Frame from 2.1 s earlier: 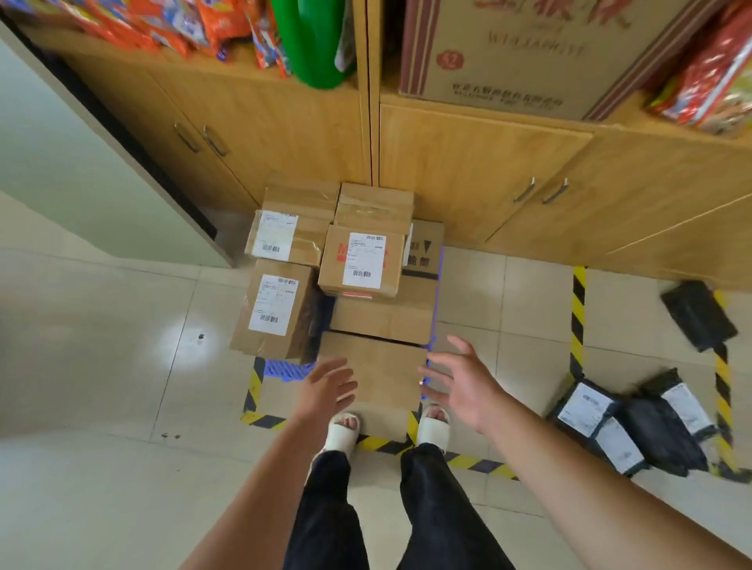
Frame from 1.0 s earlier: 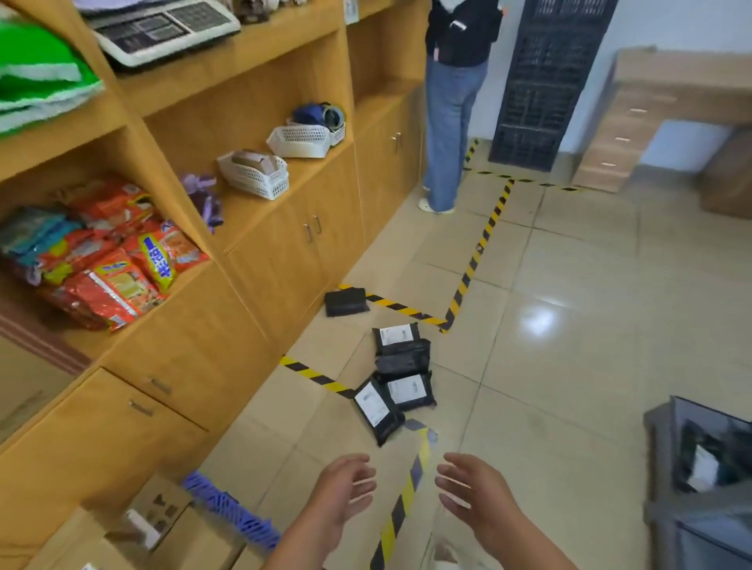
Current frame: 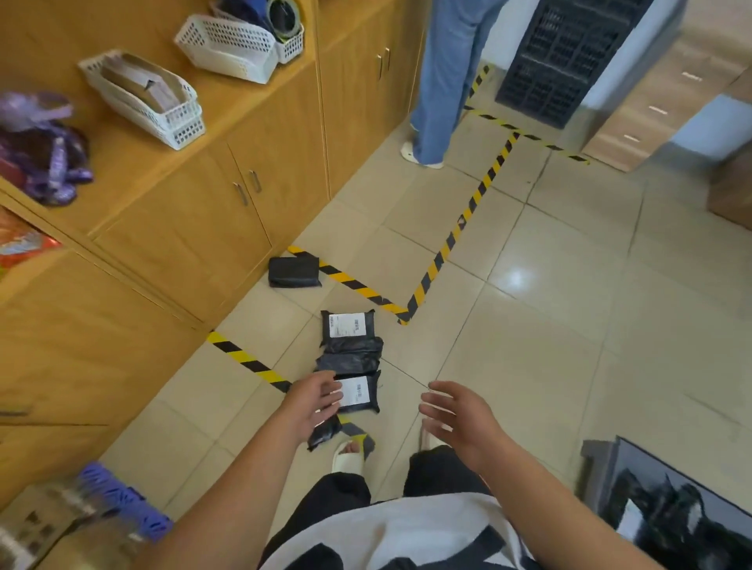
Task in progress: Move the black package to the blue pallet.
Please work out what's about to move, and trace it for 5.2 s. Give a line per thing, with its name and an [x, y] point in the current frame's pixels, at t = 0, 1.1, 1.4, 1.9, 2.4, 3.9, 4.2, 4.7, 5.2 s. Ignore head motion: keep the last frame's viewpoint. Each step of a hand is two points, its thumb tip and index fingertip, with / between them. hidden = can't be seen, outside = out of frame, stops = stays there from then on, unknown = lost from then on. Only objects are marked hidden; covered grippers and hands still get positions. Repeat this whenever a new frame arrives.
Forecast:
black package with white label: [323, 430] [323, 430] [312, 405] [315, 404] [332, 414] outside outside outside outside
left hand: [333, 377]/[338, 377] [344, 407]/[334, 408] [328, 401]/[302, 409] [327, 398]/[299, 407] [356, 421]/[306, 400] outside outside outside outside
right hand: [436, 387]/[427, 388] [373, 384]/[372, 390] [367, 378]/[363, 385] [338, 355]/[335, 359] [354, 354]/[355, 348] outside outside outside outside

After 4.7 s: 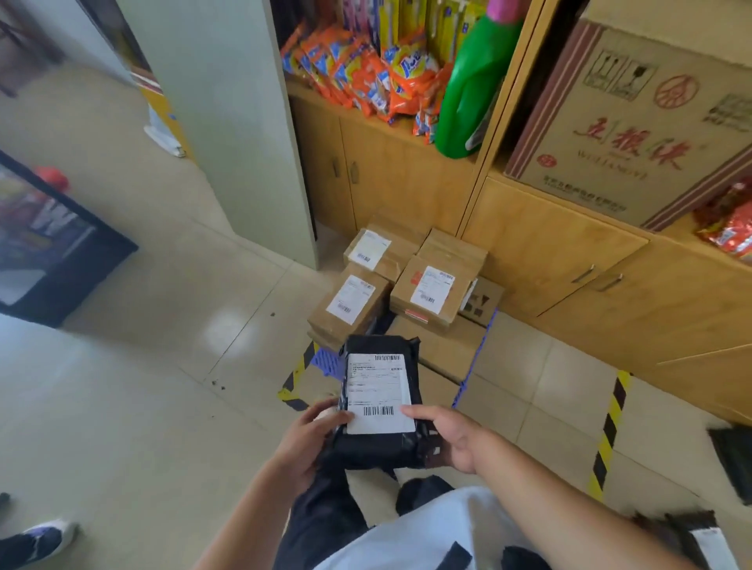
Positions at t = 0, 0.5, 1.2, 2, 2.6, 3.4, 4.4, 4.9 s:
black package with white label: [381, 400] [368, 314] [427, 253] stops
left hand: [355, 422]/[353, 406] [341, 320]/[346, 309] [343, 336]/[348, 329] [324, 344]/[336, 337] [417, 397]/[426, 398] outside outside [625, 546]/[605, 524]
right hand: [398, 414]/[396, 422] [367, 343]/[370, 349] [425, 267]/[427, 268] [420, 336]/[415, 339] [465, 524]/[460, 509] outside outside outside

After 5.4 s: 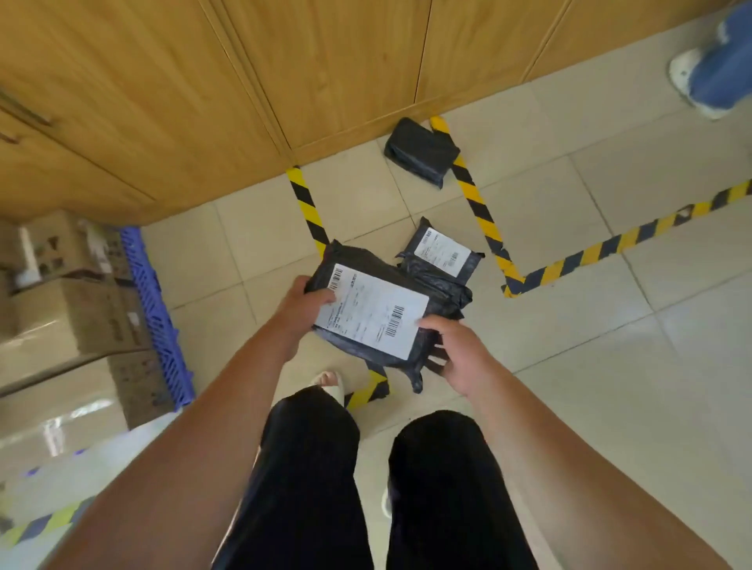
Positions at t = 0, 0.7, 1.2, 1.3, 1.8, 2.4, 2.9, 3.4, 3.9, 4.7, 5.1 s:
black package with white label: [372, 311] outside outside outside outside outside outside outside stops
left hand: [335, 296]/[328, 288] outside outside outside outside outside outside outside outside outside outside
right hand: [415, 328]/[415, 325] outside outside outside outside outside outside outside outside outside outside

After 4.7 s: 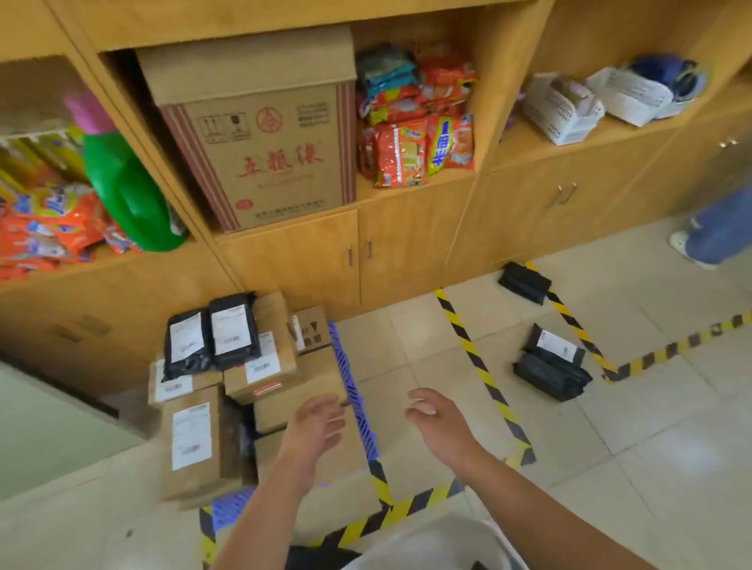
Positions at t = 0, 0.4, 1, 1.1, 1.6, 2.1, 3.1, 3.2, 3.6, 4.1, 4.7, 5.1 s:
black package with white label: [545, 380] [545, 380] [545, 380] [545, 380] [545, 380] [545, 380] [618, 353] [655, 342] [701, 337] [663, 451] [463, 522] [274, 494]
left hand: [331, 409]/[341, 402] [533, 382]/[537, 379] [657, 307]/[650, 313] [661, 302]/[654, 308] [663, 347]/[660, 349] [599, 376]/[590, 387] [630, 348]/[617, 355] [664, 341]/[651, 346] [719, 350]/[692, 349] [706, 480]/[666, 481] [488, 567]/[455, 552] [279, 532]/[263, 525]
right hand: [407, 416]/[402, 401] [611, 418]/[604, 408] outside/[744, 380] outside/[748, 369] [741, 344]/[734, 346] [647, 370]/[642, 366] [703, 345]/[692, 344] [720, 327]/[712, 327] [748, 324]/[729, 333] [697, 425]/[676, 432] [511, 499]/[491, 496] [328, 477]/[318, 473]

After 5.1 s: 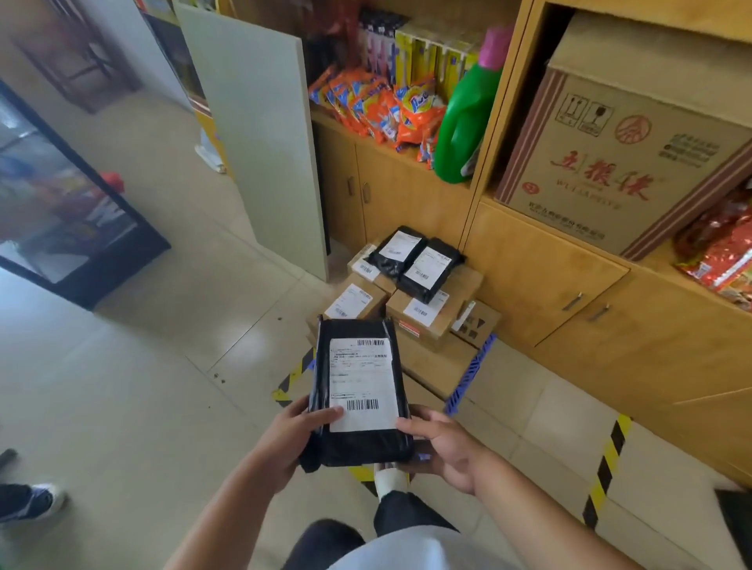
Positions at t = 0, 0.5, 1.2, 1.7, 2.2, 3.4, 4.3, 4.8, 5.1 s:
black package with white label: [361, 390] [380, 307] [465, 282] [457, 283] stops
left hand: [343, 413]/[339, 398] [358, 312]/[357, 311] [385, 272]/[386, 248] [380, 272]/[388, 257] [401, 287]/[410, 287] outside outside outside outside
right hand: [396, 424]/[391, 414] [393, 332]/[395, 330] [463, 299]/[470, 300] [451, 314]/[459, 303] [452, 315]/[450, 313] outside outside outside outside

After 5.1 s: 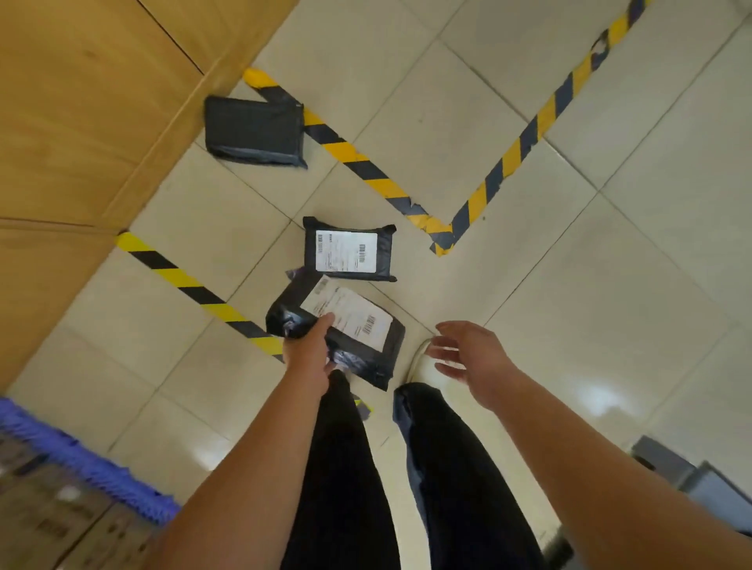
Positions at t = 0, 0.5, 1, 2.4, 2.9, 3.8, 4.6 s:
black package with white label: [341, 323] [57, 513] hidden hidden outside outside outside

